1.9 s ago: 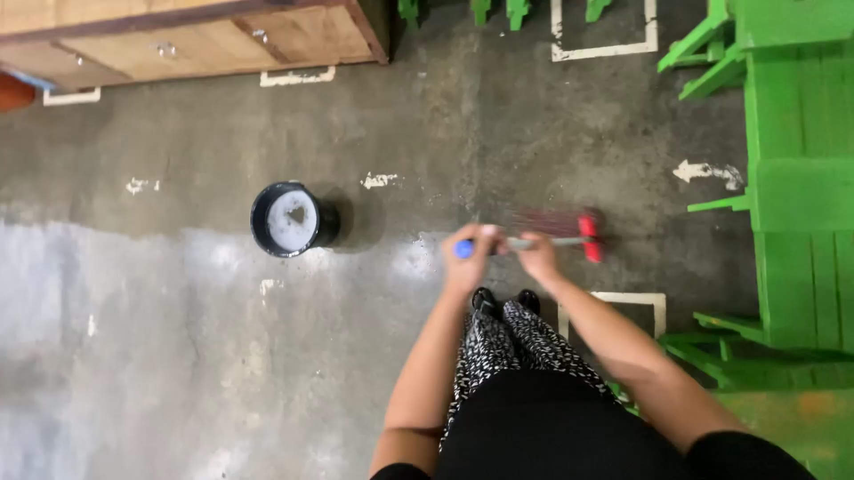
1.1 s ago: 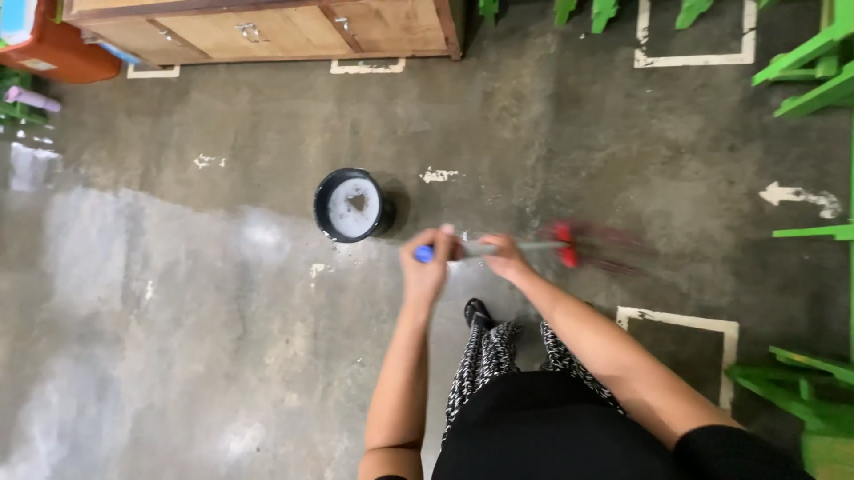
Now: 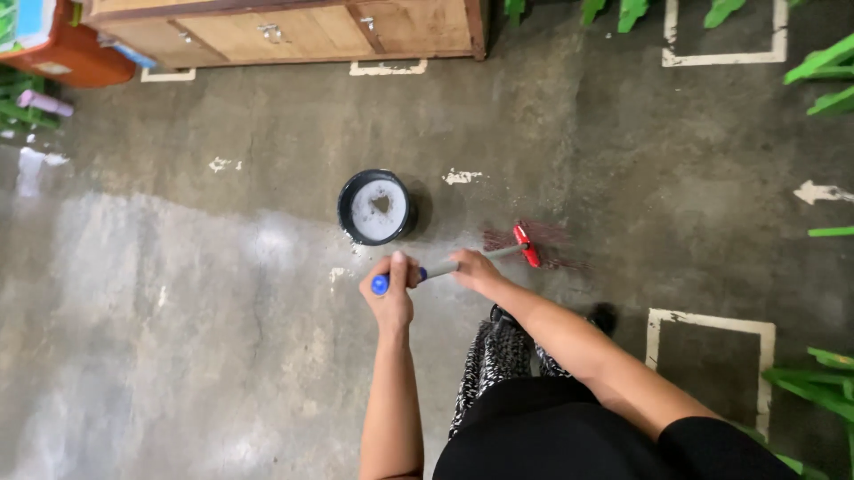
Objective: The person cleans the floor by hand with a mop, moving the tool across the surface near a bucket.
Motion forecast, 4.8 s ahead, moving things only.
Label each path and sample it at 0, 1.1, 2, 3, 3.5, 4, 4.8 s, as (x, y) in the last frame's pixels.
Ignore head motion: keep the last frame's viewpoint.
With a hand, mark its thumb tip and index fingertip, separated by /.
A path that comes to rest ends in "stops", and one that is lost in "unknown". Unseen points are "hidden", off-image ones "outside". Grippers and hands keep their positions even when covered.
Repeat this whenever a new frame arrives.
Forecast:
mop with grey handle and red head: (483, 256) (476, 223) (379, 221) (465, 260) (444, 252) (458, 255) (370, 258)
left hand: (398, 253)/(413, 266) (400, 218)/(412, 227) (287, 218)/(301, 230) (387, 251)/(393, 254) (373, 259)/(379, 269) (390, 258)/(397, 264) (292, 258)/(301, 264)
right hand: (452, 270)/(449, 252) (450, 240)/(452, 225) (369, 236)/(370, 224) (443, 265)/(451, 263) (429, 257)/(431, 244) (445, 262)/(446, 252) (367, 263)/(366, 252)

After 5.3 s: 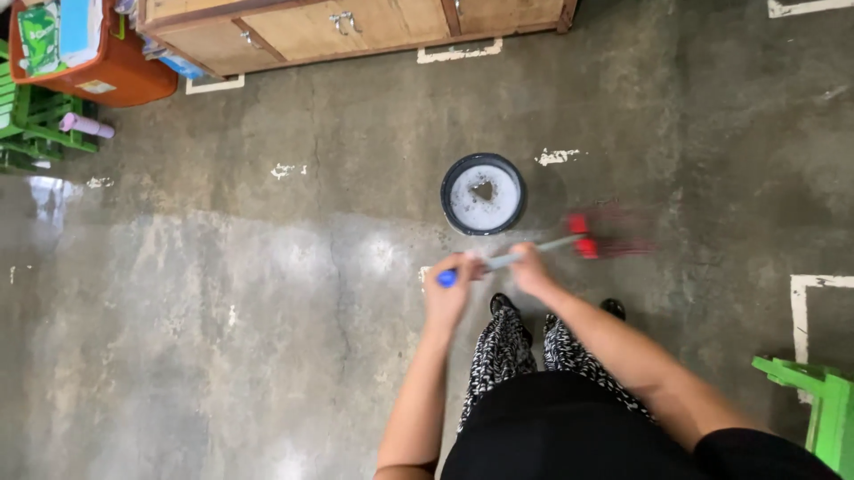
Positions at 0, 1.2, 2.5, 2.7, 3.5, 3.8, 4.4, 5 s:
mop with grey handle and red head: (536, 249) (499, 258) (466, 274) (397, 269) (467, 271) (347, 274) (391, 268) (297, 261)
left hand: (470, 260)/(477, 264) (433, 260)/(449, 270) (386, 274)/(395, 290) (317, 272)/(330, 289) (409, 282)/(412, 292) (268, 278)/(278, 291) (314, 272)/(322, 279) (198, 254)/(212, 269)
right hand: (507, 257)/(511, 257) (490, 267)/(490, 261) (457, 273)/(458, 269) (401, 275)/(397, 268) (444, 269)/(451, 262) (346, 279)/(346, 278) (380, 266)/(389, 271) (313, 258)/(317, 259)

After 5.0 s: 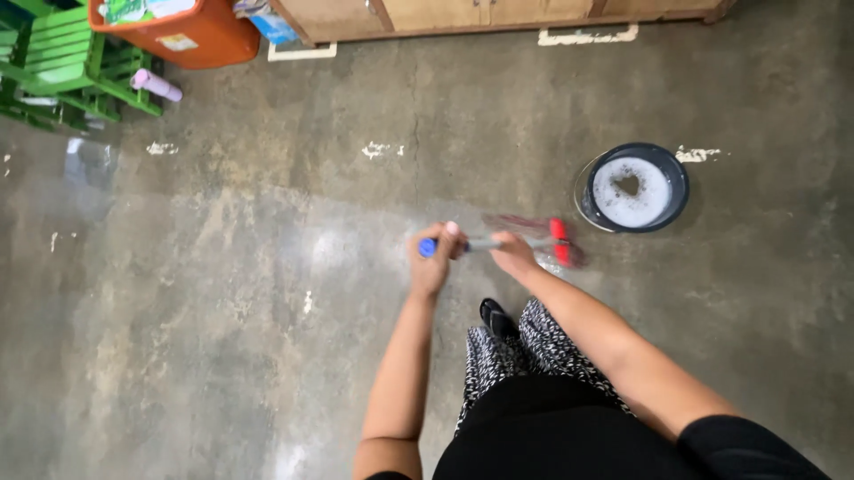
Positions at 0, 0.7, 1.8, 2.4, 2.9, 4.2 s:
mop with grey handle and red head: (515, 244) (577, 260) (466, 229) (470, 219) (412, 215) (321, 197)
left hand: (453, 226)/(460, 245) (511, 258)/(513, 272) (396, 207)/(401, 219) (399, 202)/(402, 213) (357, 192)/(365, 214) (227, 191)/(227, 204)
right hand: (491, 244)/(492, 246) (541, 252)/(543, 250) (444, 228)/(446, 214) (449, 220)/(453, 202) (411, 225)/(411, 226) (328, 216)/(330, 209)

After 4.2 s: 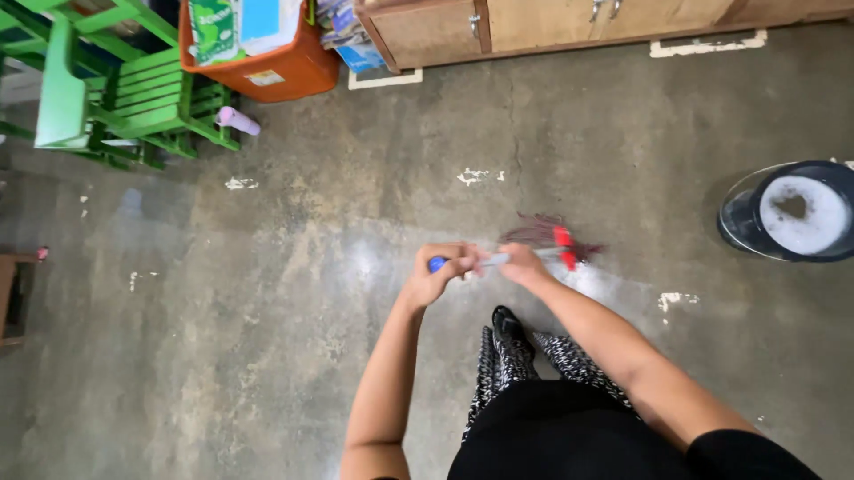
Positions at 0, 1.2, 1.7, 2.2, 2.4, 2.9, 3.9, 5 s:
mop with grey handle and red head: (526, 255) (624, 275) (514, 257) (594, 255) (583, 266) (381, 245) (382, 239) (328, 237)
left hand: (467, 264)/(462, 278) (538, 293)/(554, 276) (451, 280)/(440, 275) (519, 264)/(514, 255) (505, 284)/(506, 275) (305, 246)/(303, 238) (321, 235)/(319, 235) (241, 249)/(244, 245)
right hand: (498, 267)/(497, 259) (581, 275)/(576, 269) (484, 272)/(477, 265) (538, 256)/(548, 234) (523, 263)/(532, 253) (367, 255)/(374, 250) (374, 246)/(378, 242) (323, 247)/(326, 243)

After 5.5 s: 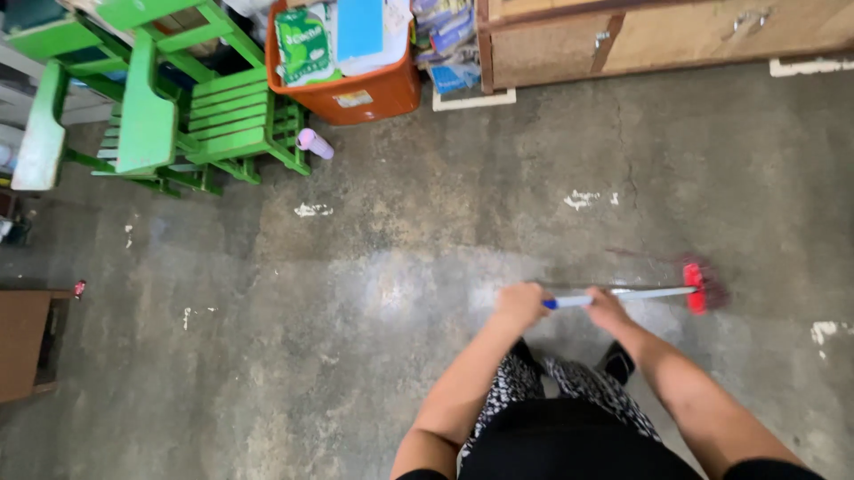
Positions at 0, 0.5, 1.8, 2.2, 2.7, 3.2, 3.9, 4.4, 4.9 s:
mop with grey handle and red head: (627, 295) (494, 285) (524, 281) (617, 296) (399, 286) (512, 295) (400, 285) (478, 278) (291, 280)
left hand: (547, 314)/(550, 302) (444, 311)/(439, 307) (472, 305)/(463, 301) (535, 318)/(530, 311) (334, 317)/(328, 312) (432, 316)/(432, 304) (323, 305)/(324, 300) (399, 300)/(401, 292) (196, 311)/(199, 300)
right hand: (572, 296)/(577, 287) (463, 301)/(467, 297) (497, 296)/(495, 285) (569, 298)/(576, 281) (386, 297)/(390, 291) (480, 295)/(487, 285) (394, 300)/(399, 297) (456, 282)/(461, 275) (295, 300)/(296, 293)

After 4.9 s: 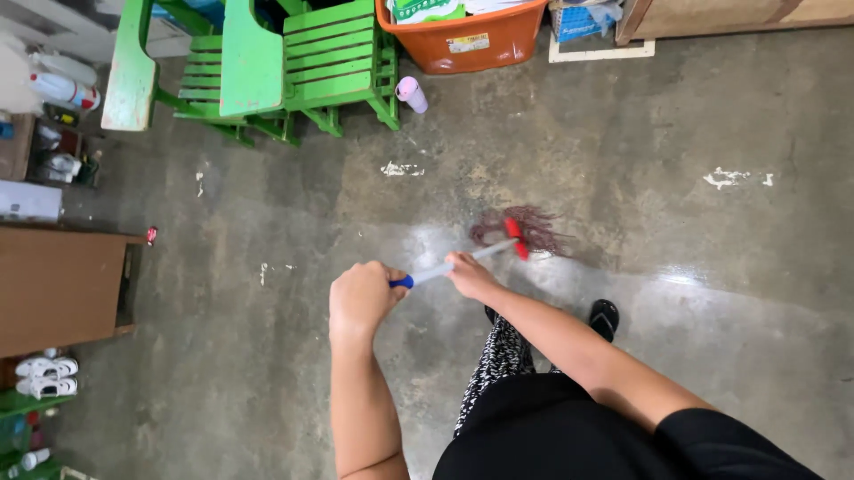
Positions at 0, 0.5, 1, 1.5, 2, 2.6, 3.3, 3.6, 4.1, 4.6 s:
mop with grey handle and red head: (472, 257) (600, 276) (460, 257) (630, 269) (471, 245) (541, 257) (390, 246) (488, 255) (366, 245) (456, 240)
left hand: (407, 293)/(407, 280) (515, 288)/(516, 280) (402, 279)/(398, 273) (549, 279)/(549, 272) (446, 270)/(429, 273) (468, 274)/(473, 264) (313, 252)/(311, 248) (417, 264)/(420, 257) (320, 262)/(314, 267) (321, 220)/(338, 220)
right hand: (447, 276)/(447, 267) (558, 271)/(562, 264) (446, 269)/(445, 262) (581, 265)/(594, 248) (462, 260)/(464, 252) (494, 254)/(504, 242) (384, 255)/(388, 254) (470, 255)/(471, 254) (363, 251)/(378, 256) (423, 238)/(436, 247)

